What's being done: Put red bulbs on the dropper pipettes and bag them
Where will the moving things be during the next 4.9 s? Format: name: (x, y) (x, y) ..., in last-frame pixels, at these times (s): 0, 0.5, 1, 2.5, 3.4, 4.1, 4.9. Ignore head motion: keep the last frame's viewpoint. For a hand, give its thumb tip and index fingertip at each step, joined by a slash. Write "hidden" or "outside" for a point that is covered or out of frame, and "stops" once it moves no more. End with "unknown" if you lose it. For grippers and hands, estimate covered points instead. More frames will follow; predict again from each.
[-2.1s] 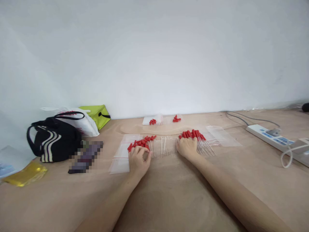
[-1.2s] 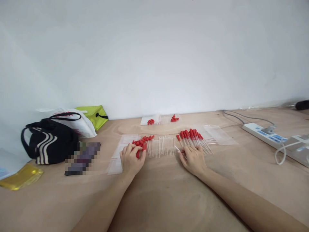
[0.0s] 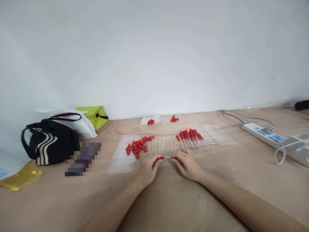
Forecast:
red rubber bulb: (161, 158) (162, 164) (162, 167) hidden hidden hidden hidden
clear glass pipette: (169, 157) (170, 163) (170, 166) hidden hidden hidden hidden
red rubber bulb: hidden hidden hidden hidden (161, 159) (161, 160) (161, 166)
clear glass pipette: hidden hidden hidden hidden (178, 154) (170, 160) (170, 165)
left hand: (161, 159)/(165, 159) (165, 164)/(166, 168) (167, 167)/(167, 171) (147, 154)/(144, 156) (160, 161)/(163, 160) (163, 161)/(164, 162) (166, 166)/(166, 169)
right hand: (175, 160)/(171, 160) (174, 162)/(170, 164) (172, 164)/(170, 169) (176, 142)/(179, 145) (182, 157)/(178, 156) (174, 162)/(171, 163) (174, 163)/(172, 167)

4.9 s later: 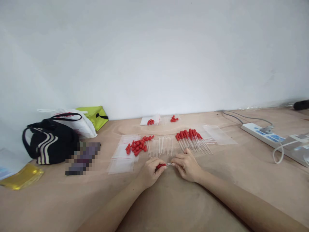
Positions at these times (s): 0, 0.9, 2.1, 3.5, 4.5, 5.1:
red rubber bulb: (161, 166) (162, 156) hidden hidden hidden hidden
red rubber bulb: hidden hidden (136, 153) (162, 161) (162, 168) (163, 165)
left hand: (165, 166)/(165, 168) (158, 160)/(159, 151) (140, 151)/(138, 151) (162, 161)/(164, 163) (167, 169)/(167, 171) (166, 167)/(166, 165)
right hand: (174, 163)/(172, 166) (173, 159)/(171, 160) (174, 143)/(176, 146) (175, 164)/(171, 164) (174, 165)/(172, 169) (170, 165)/(169, 167)

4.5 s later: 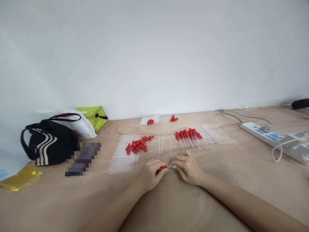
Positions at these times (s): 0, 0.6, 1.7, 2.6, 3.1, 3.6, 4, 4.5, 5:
red rubber bulb: hidden hidden hidden hidden (135, 149) (163, 166) (162, 161) (164, 160) (164, 164)
clear glass pipette: hidden hidden hidden (174, 143) (177, 148) (175, 157) (174, 155) (171, 160) (171, 163)
left hand: (167, 168)/(167, 171) (166, 166)/(166, 165) (163, 166)/(167, 164) (144, 143)/(140, 143) (140, 144)/(138, 145) (164, 168)/(163, 164) (163, 162)/(164, 163) (164, 161)/(167, 163) (165, 165)/(167, 168)
right hand: (175, 165)/(172, 168) (170, 165)/(169, 166) (173, 142)/(175, 144) (175, 145)/(176, 147) (178, 151)/(180, 154) (180, 160)/(180, 162) (180, 159)/(176, 159) (177, 162)/(173, 163) (176, 162)/(173, 164)

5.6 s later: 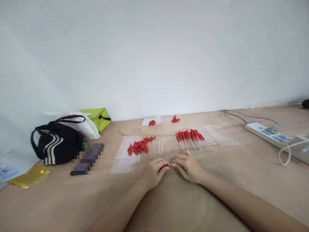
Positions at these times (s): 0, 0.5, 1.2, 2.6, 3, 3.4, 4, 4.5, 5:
red rubber bulb: (166, 166) (187, 134) hidden hidden hidden hidden hidden hidden hidden
clear glass pipette: (172, 165) (191, 143) hidden hidden hidden hidden hidden hidden hidden
red rubber bulb: hidden hidden hidden (155, 147) (159, 161) (160, 162) (161, 167) (162, 165) (186, 134)
clear glass pipette: hidden hidden hidden (176, 150) (169, 159) (168, 161) (169, 165) (168, 164) (189, 142)
left hand: (168, 167)/(170, 169) (162, 164)/(165, 156) (164, 164)/(166, 164) (157, 148)/(158, 148) (161, 161)/(164, 162) (161, 162)/(164, 164) (164, 167)/(165, 171) (163, 166)/(166, 168) (160, 165)/(162, 156)
right hand: (175, 164)/(173, 167) (188, 140)/(188, 139) (171, 143)/(174, 146) (181, 154)/(177, 150) (175, 160)/(170, 161) (174, 162)/(168, 162) (174, 164)/(171, 167) (170, 165)/(169, 167) (186, 138)/(187, 136)

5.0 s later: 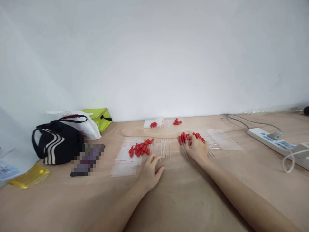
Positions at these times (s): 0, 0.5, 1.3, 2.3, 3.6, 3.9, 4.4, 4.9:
red rubber bulb: hidden hidden hidden (162, 163) (165, 170) (166, 168) (188, 133) (197, 140)
clear glass pipette: hidden hidden (171, 144) (173, 163) (173, 170) (172, 168) (193, 143) hidden
left hand: (162, 168)/(164, 159) (162, 168)/(164, 166) (147, 138)/(144, 142) (163, 164)/(165, 164) (168, 172)/(170, 174) (168, 169)/(169, 172) (163, 166)/(164, 159) (164, 167)/(165, 167)
right hand: (188, 141)/(188, 139) (173, 146)/(175, 149) (173, 148)/(175, 150) (179, 166)/(176, 167) (177, 168)/(176, 174) (175, 168)/(173, 172) (193, 141)/(191, 141) (196, 142)/(196, 141)

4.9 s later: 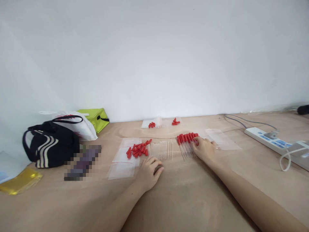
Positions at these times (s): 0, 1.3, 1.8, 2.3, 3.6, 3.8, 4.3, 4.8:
red rubber bulb: (149, 141) hidden (161, 158) (162, 164) (162, 170) (163, 172) (163, 170) (175, 140)
clear glass pipette: hidden (170, 145) (179, 153) (171, 164) (171, 170) (172, 171) (170, 169) (181, 147)
left hand: (162, 168)/(164, 168) (150, 139)/(147, 139) (160, 160)/(161, 159) (162, 165)/(165, 165) (166, 171)/(166, 174) (166, 173)/(166, 175) (166, 171)/(166, 173) (162, 168)/(162, 168)
right hand: (194, 142)/(194, 141) (174, 150)/(174, 146) (183, 158)/(178, 154) (177, 165)/(174, 166) (176, 169)/(174, 173) (176, 170)/(174, 174) (172, 169)/(172, 171) (182, 147)/(180, 145)

